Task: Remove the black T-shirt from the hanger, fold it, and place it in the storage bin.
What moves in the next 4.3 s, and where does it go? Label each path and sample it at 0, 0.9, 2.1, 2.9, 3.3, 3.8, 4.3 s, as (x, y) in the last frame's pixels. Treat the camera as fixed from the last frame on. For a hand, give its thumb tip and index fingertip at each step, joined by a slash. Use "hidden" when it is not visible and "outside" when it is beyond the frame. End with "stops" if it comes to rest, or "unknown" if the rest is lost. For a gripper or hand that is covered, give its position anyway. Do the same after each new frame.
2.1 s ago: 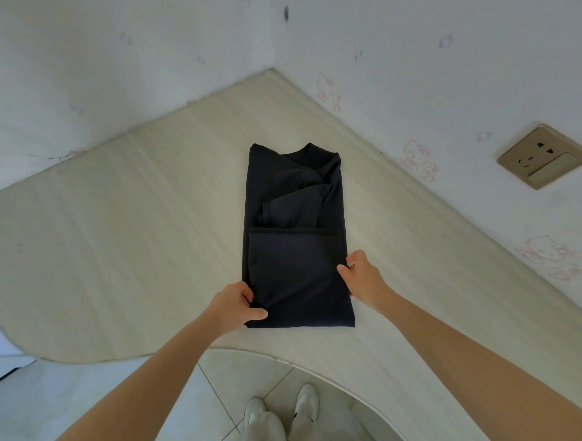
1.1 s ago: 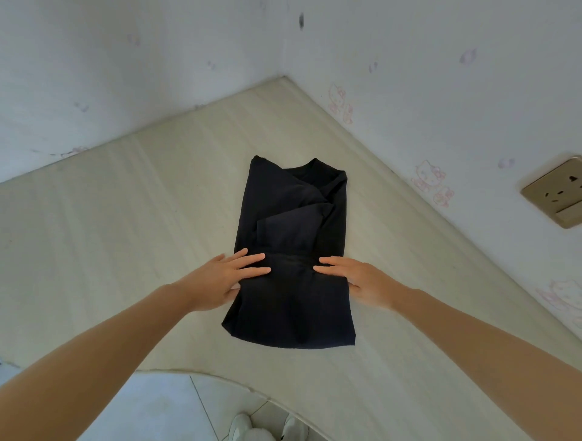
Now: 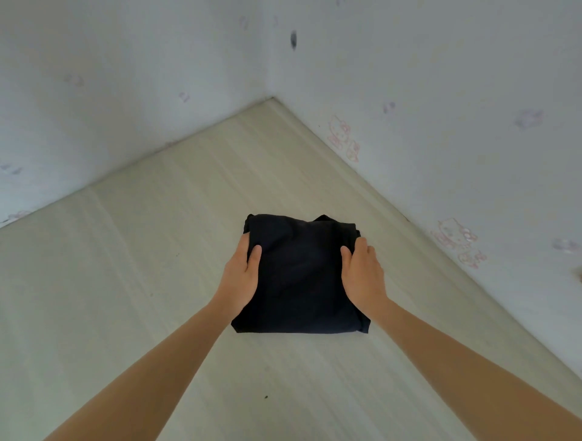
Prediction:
black T-shirt: (300, 275) (308, 273) outside outside outside outside outside
left hand: (257, 242)/(255, 229) (263, 239)/(262, 253) outside outside outside outside outside
right hand: (345, 246)/(351, 252) (357, 251)/(358, 254) outside outside outside outside outside

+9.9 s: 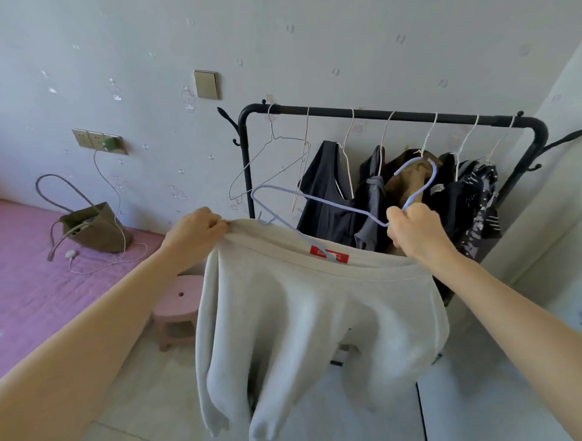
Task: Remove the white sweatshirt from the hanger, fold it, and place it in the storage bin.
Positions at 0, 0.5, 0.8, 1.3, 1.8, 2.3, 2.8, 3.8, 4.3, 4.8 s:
white sweatshirt: (314, 323) (254, 313) (236, 306) (238, 255) (241, 238) (222, 249) (190, 277) outside outside hidden
light blue hanger: (350, 214) (316, 192) (345, 190) (329, 164) (321, 166) (321, 170) (311, 153) hidden hidden hidden
left hand: (224, 221)/(215, 242) (241, 214)/(237, 230) (237, 198)/(230, 209) (219, 181)/(205, 193) (209, 169)/(198, 185) (187, 173)/(177, 191) (131, 175)/(121, 199) outside unknown
right hand: (394, 213)/(404, 230) (346, 160)/(343, 183) (353, 149)/(347, 169) (331, 141)/(326, 136) (320, 150)/(316, 145) (321, 154)/(319, 154) (239, 181)/(245, 180) outside outside unknown

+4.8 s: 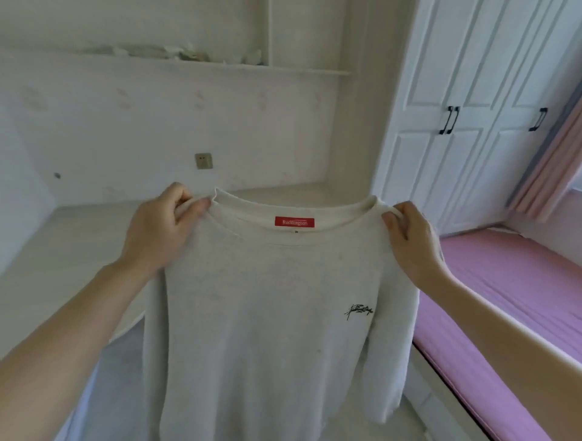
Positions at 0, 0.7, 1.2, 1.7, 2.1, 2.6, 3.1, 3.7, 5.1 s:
white sweatshirt: (277, 323) (143, 226) (136, 205) (132, 217) (128, 222) (123, 221) (122, 237) (113, 235) (145, 220)
left hand: (207, 202)/(186, 213) (59, 164)/(41, 175) (61, 173)/(45, 178) (45, 204)/(44, 215) (48, 214)/(47, 223) (55, 206)/(53, 213) (64, 224)/(54, 223) (141, 212)/(137, 208) (191, 212)/(170, 207)
right hand: (388, 213)/(392, 222) (206, 151)/(214, 155) (180, 149)/(180, 151) (154, 166)/(152, 170) (151, 180)/(148, 183) (143, 178)/(139, 179) (141, 206)/(135, 201) (169, 206)/(177, 208) (242, 196)/(244, 189)

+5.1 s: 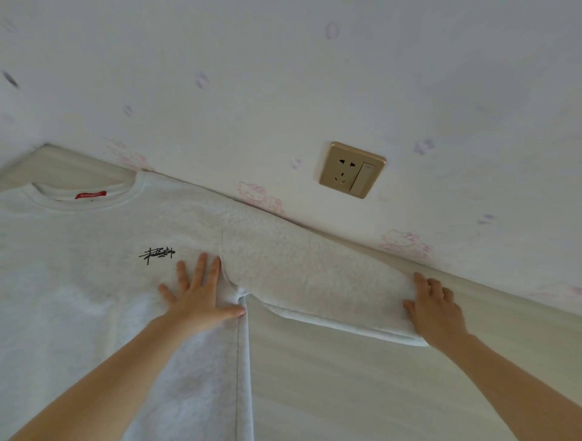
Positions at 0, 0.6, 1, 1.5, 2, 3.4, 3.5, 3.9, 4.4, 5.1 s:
white sweatshirt: (105, 318) (107, 331) (73, 332) outside outside (36, 325) (40, 328) (30, 325) (25, 336) (26, 331)
left hand: (246, 307)/(213, 255) (260, 298)/(222, 265) (224, 289)/(219, 264) (209, 289)/(196, 272) (57, 310)/(62, 300) (39, 221)/(32, 224) (29, 234)/(30, 238) (25, 252)/(39, 254) (25, 275)/(22, 246) outside
right hand: (403, 301)/(419, 275) (375, 269)/(386, 265) (346, 228)/(348, 241) (57, 51)/(75, 84) (19, 150)/(20, 156) (122, 254)/(140, 259) (129, 252)/(143, 253) (110, 207)/(118, 218) (122, 242)/(129, 238) (114, 258)/(131, 237)

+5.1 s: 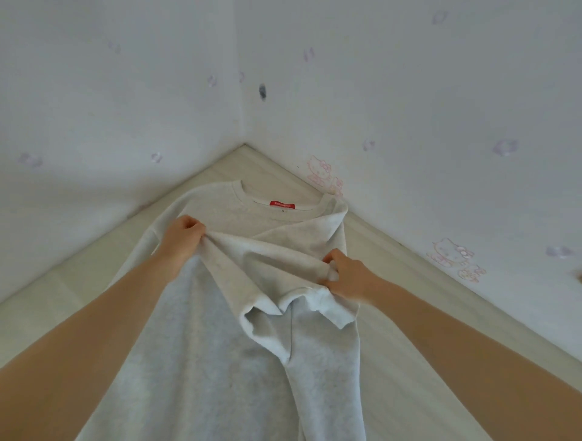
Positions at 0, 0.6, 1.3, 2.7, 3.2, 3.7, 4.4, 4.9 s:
white sweatshirt: (236, 327) (236, 330) (229, 348) (209, 412) outside outside outside (224, 436)
left hand: (200, 230)/(203, 231) (213, 301)/(184, 255) (272, 283)/(243, 286) (325, 412)/(323, 408) outside outside outside outside
right hand: (314, 282)/(323, 262) (309, 246)/(313, 219) (363, 252)/(370, 230) (309, 256)/(319, 239) (344, 422)/(309, 432) outside (322, 440)/(327, 422) (259, 439)/(263, 438)

